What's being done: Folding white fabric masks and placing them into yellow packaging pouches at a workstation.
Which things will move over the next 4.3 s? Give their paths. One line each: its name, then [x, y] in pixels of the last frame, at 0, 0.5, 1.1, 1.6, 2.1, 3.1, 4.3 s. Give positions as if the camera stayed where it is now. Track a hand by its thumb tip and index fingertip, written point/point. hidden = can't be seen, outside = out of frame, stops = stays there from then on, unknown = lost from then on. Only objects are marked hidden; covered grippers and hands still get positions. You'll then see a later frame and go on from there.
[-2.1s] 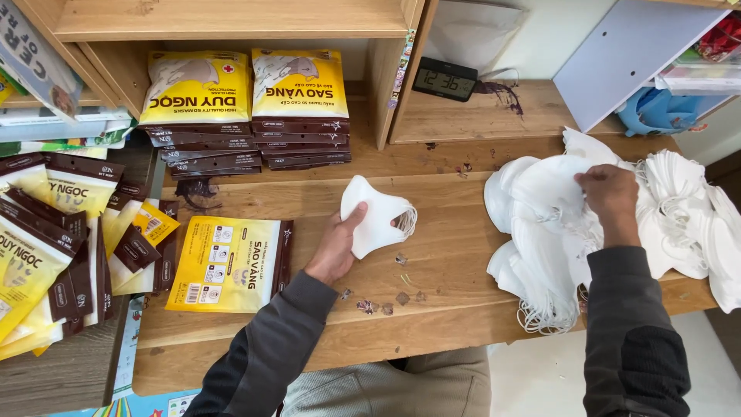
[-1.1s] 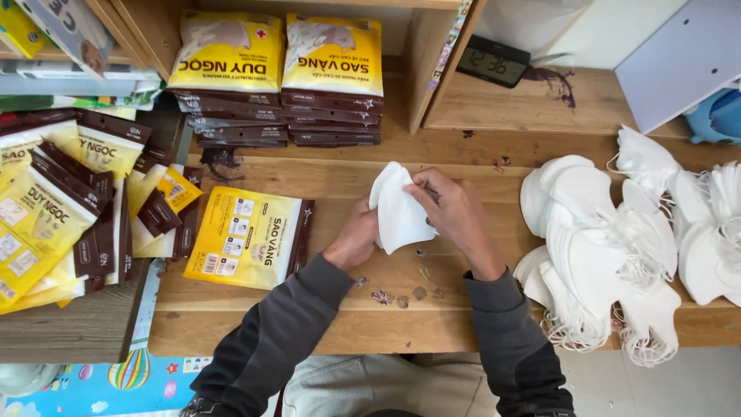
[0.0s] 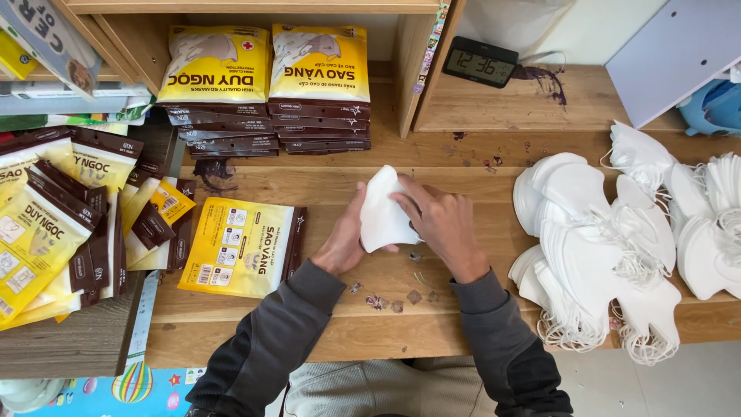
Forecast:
left hand: [361, 180]/[398, 195] [384, 194]/[394, 197] [359, 184]/[396, 196] [385, 203]/[392, 184] [385, 209]/[391, 186] [384, 203]/[391, 194] [392, 199]/[397, 199]
right hand: [398, 197]/[397, 182] [419, 188]/[415, 177] [396, 200]/[397, 166] [393, 200]/[389, 175] [392, 202]/[387, 176] [394, 199]/[391, 179] [410, 197]/[408, 203]

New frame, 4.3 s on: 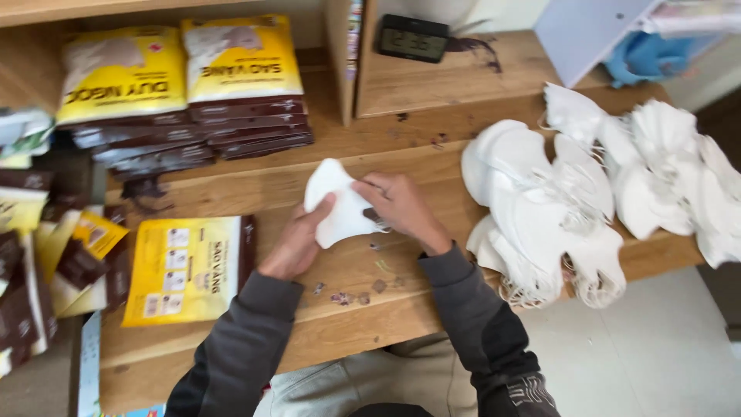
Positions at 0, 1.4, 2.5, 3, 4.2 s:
white fabric mask: hidden [523, 159] [424, 187] [343, 210] [344, 204]
left hand: [339, 192]/[346, 191] [332, 197]/[327, 179] [336, 195]/[330, 179] stops
right hand: [358, 187]/[357, 194] [541, 145]/[550, 169] [444, 208]/[449, 167] [348, 195]/[365, 191] [344, 197]/[343, 180]

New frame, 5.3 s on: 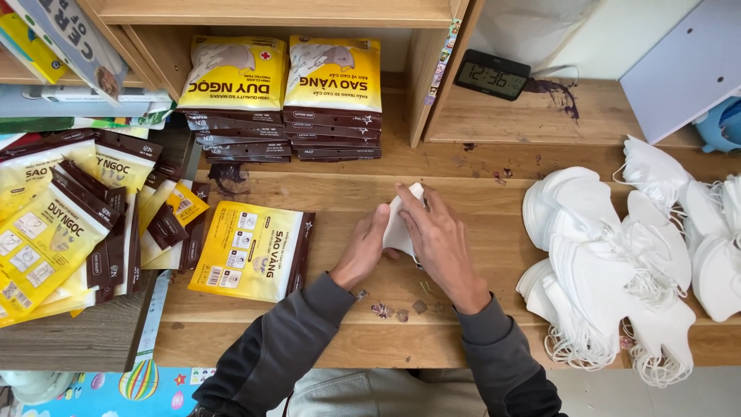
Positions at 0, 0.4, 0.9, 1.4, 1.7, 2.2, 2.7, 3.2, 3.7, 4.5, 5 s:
left hand: [389, 204]/[406, 215] [386, 201]/[405, 215] [372, 194]/[401, 209] [369, 193]/[404, 210] [372, 195]/[399, 208] [377, 193]/[403, 205] [402, 214]/[403, 198] [411, 218]/[414, 216] [393, 208]/[396, 207] [386, 201]/[386, 199] [389, 206]/[389, 202]
right hand: [405, 214]/[396, 188] [399, 215]/[395, 185] [412, 208]/[411, 187] [411, 209]/[411, 189] [411, 209]/[408, 192] [416, 208]/[413, 189] [410, 210]/[416, 194] [412, 209]/[416, 191] [436, 222]/[431, 202] [602, 186]/[616, 177] [605, 203]/[619, 203]

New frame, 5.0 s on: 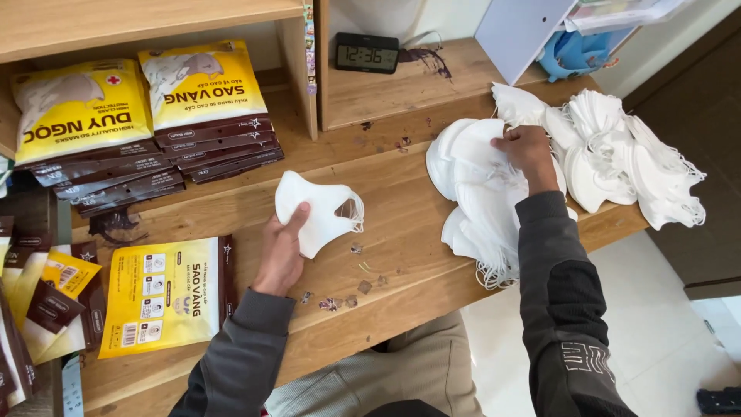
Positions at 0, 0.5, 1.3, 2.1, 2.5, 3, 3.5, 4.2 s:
stack of white masks: [316, 212] [317, 212] [315, 220] [328, 220] [324, 214] [317, 211] [313, 214] [297, 200]
white fabric mask: [480, 148] [499, 127] [323, 220] [329, 220] hidden hidden hidden hidden
left hand: [307, 200]/[307, 197] [309, 200]/[309, 197] [322, 213]/[324, 199] [327, 209]/[332, 201] [318, 207]/[325, 203] [314, 202]/[324, 202] [282, 191]/[318, 200] [284, 191]/[293, 200]
right hand: [493, 143]/[503, 140] [527, 121]/[527, 117] [335, 206]/[333, 202] [342, 203]/[351, 198] [357, 195]/[355, 189] [317, 194]/[320, 174] [320, 197]/[322, 193] [341, 194]/[330, 178]

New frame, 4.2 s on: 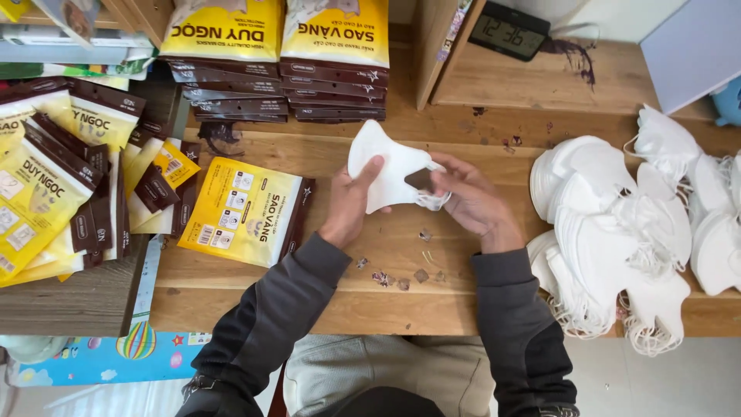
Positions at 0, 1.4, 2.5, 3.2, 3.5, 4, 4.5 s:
stack of white masks: [388, 168] [407, 189] [403, 188] [399, 181] [400, 180] [400, 182] [409, 190]
left hand: [382, 155]/[386, 167] [421, 187]/[414, 189] [416, 182]/[408, 193] [406, 167]/[403, 179] [407, 168]/[406, 177] [409, 170]/[405, 180] [410, 179]/[403, 181]
right hand: [433, 177]/[426, 157] [431, 208]/[429, 180] [431, 204]/[424, 180] [435, 205]/[433, 154] [420, 199]/[431, 145] [411, 183]/[414, 178] [425, 190]/[425, 183]

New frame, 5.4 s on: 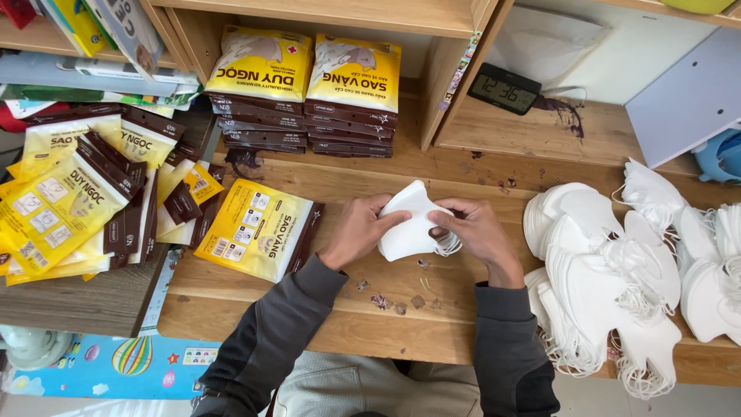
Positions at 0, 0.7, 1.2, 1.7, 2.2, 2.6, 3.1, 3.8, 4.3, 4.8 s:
stack of white masks: [412, 222] [416, 206] [418, 221] [392, 237] [382, 243] [385, 247] [411, 223] [375, 244] [382, 243] [382, 241]
yellow Sao Vang pouch: [259, 231] [259, 231] [259, 231] [260, 225] [322, 220] [325, 213] [318, 214] [323, 207] [326, 214] [324, 213]
left hand: [409, 215]/[405, 213] [406, 204]/[398, 202] [385, 224]/[372, 214] [309, 247]/[308, 237] [351, 249]/[355, 245] [347, 234]/[353, 225] [352, 249]/[359, 227] [332, 228]/[327, 224] [352, 238]/[361, 233] [356, 235]/[366, 224]
right hand: [430, 215]/[429, 207] [425, 209]/[401, 202] [418, 232]/[418, 224] [398, 245]/[398, 238] [387, 249]/[385, 244] [386, 252]/[391, 247] [410, 228]/[414, 223] [377, 250]/[380, 242] [372, 248]/[376, 239] [369, 248]/[372, 242]

